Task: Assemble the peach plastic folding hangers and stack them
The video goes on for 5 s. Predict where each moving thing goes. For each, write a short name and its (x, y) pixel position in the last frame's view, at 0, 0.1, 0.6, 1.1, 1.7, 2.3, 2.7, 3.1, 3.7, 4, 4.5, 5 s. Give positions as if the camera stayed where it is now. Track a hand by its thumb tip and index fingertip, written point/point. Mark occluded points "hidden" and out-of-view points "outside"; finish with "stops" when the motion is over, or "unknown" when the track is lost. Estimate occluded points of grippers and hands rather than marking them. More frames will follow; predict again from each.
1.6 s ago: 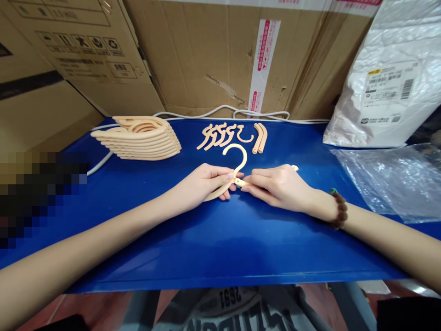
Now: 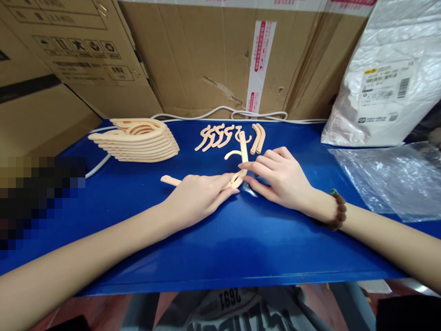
peach folding hanger with hook: (238, 179) (238, 179) (257, 174) (255, 169) (256, 170) (261, 168) (261, 167) (263, 163) (265, 157) (262, 160) stops
small peach hanger extension piece: (203, 139) (203, 139) (203, 139) (203, 139) (203, 139) (207, 136) (209, 135) (211, 134) (224, 162) (219, 169) (224, 174) (223, 176)
left hand: (233, 188)/(237, 177) (234, 189)/(234, 181) (239, 202)/(244, 191) (231, 182)/(224, 181) (224, 166)/(229, 157) (217, 134)/(210, 136) (213, 138)/(209, 140) (204, 134)/(207, 137) (230, 164)/(227, 160) (228, 169)/(225, 172) (226, 175)/(220, 185) (228, 182)/(218, 186)
right hand: (246, 177)/(242, 168) (246, 178)/(241, 169) (250, 168)/(254, 168) (265, 161)/(258, 165) (260, 160)/(259, 161) (243, 189)/(248, 187) (245, 190)/(243, 183) (246, 183)/(247, 179) (247, 177)/(245, 171) (245, 182)/(242, 174) stops

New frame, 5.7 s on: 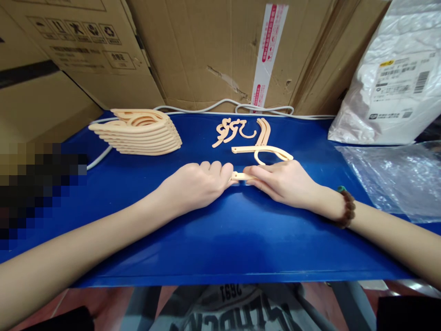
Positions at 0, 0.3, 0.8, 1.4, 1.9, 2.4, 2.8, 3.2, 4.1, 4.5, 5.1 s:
left hand: (235, 178)/(216, 181) (237, 179)/(217, 182) (235, 185)/(218, 181) (237, 185)/(219, 182) (233, 184)/(218, 184) (234, 177)/(219, 180) (228, 181)/(219, 184) (226, 183)/(222, 185) (226, 182)/(223, 185) (229, 195)/(224, 196) (235, 199)/(224, 196)
right hand: (250, 182)/(246, 174) (250, 181)/(245, 173) (249, 182)/(244, 174) (250, 181)/(245, 172) (251, 184)/(241, 174) (252, 181)/(240, 170) (253, 183)/(240, 170) (251, 184)/(241, 172) (250, 183)/(245, 174) (248, 194)/(248, 185) (247, 195)/(251, 186)

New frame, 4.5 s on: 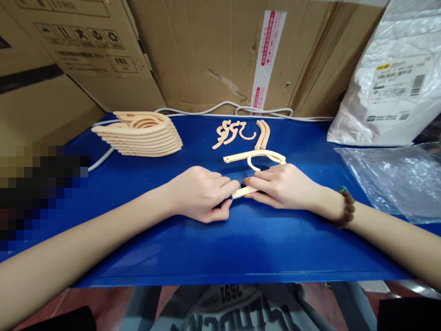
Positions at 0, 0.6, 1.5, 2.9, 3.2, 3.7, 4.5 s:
small peach hanger extension piece: hidden hidden hidden (240, 169) (240, 169) (248, 175) (250, 180)
left hand: (229, 196)/(224, 197) (235, 200)/(224, 197) (235, 188)/(220, 188) (223, 180)/(237, 182) (231, 181)/(239, 180) (226, 184)/(244, 187) (236, 190)/(244, 183)
right hand: (248, 195)/(248, 186) (247, 196)/(251, 187) (264, 157)/(256, 157) (261, 159)/(258, 158) (265, 158)/(258, 158) (265, 157)/(258, 157) (261, 160)/(260, 160)

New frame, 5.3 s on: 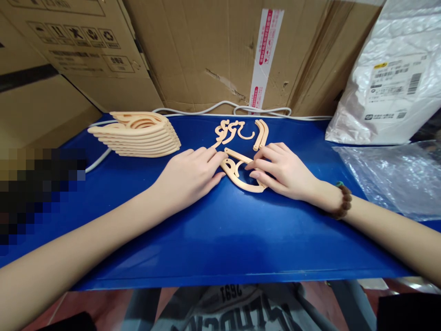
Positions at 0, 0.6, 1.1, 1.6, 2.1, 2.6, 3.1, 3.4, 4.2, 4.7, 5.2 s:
peach folding hanger with hook: (244, 173) (232, 180) (226, 185) (218, 179) (214, 171) stops
small peach hanger extension piece: (230, 168) (221, 170) (225, 171) (228, 166) (222, 155) stops
small peach hanger extension piece: (219, 137) (219, 137) (219, 137) (219, 137) (219, 137) (220, 135) (219, 126) (251, 155) (265, 169) (269, 172) (255, 154)
small peach hanger extension piece: (224, 132) (224, 132) (224, 132) (224, 132) (224, 132) (224, 132) (222, 119) (215, 132) (215, 132) (218, 125) (231, 127)
left hand: (222, 172)/(223, 160) (225, 174)/(224, 161) (227, 178)/(234, 167) (224, 169)/(232, 166) (213, 155)/(218, 156) (218, 137)/(212, 139) (221, 131)/(214, 140) (241, 159)/(234, 167) (263, 177)/(249, 170) (228, 128)/(218, 136) (244, 136)/(242, 129)
right hand: (252, 175)/(248, 171) (253, 183)/(232, 175) (254, 176)/(239, 164) (253, 173)/(246, 170) (250, 183)/(245, 177) (259, 171)/(259, 177) (261, 170)/(244, 163) (256, 166)/(247, 141) (265, 158)/(251, 146) (266, 158)/(252, 159) (265, 164)/(249, 139)

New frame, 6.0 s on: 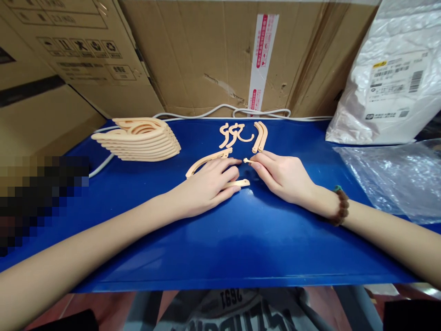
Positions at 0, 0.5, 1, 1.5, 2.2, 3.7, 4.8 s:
small peach hanger extension piece: (250, 162) (250, 167) (253, 171) (251, 171) hidden (254, 174) hidden
left hand: (240, 187)/(234, 186) (238, 182)/(232, 184) (236, 180)/(232, 179) (238, 180)/(235, 180) (237, 180)/(240, 179) (238, 185)/(239, 181) (238, 186)/(239, 185)
right hand: (253, 165)/(250, 167) (254, 169)/(252, 173) (248, 177)/(246, 174) (245, 179)/(244, 170) (245, 180)/(242, 165) (244, 182)/(250, 177) (246, 184)/(251, 176)

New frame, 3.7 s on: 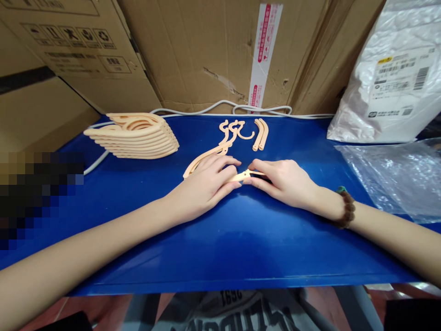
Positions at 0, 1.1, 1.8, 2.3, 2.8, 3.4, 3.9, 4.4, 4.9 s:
peach folding hanger with hook: (206, 162) (207, 162) (208, 162) (216, 175) (216, 176) (216, 175) (214, 176) stops
small peach hanger extension piece: (256, 173) hidden (258, 184) (259, 187) (260, 189) (261, 189) (262, 192) (264, 196) (263, 188)
left hand: (240, 184)/(240, 179) (240, 185)/(240, 184) (241, 188)/(239, 188) (243, 192)/(240, 181) (243, 196)/(238, 164) (226, 176)/(222, 150) (227, 173)/(222, 150) (226, 178)/(220, 153) (227, 180)/(222, 155)
right hand: (245, 180)/(251, 175) (248, 183)/(253, 175) (248, 187)/(251, 177) (248, 191)/(253, 184) (249, 194)/(253, 185) (249, 195)/(254, 188) (250, 196)/(256, 190) (248, 221)/(261, 195) (245, 208)/(251, 179)

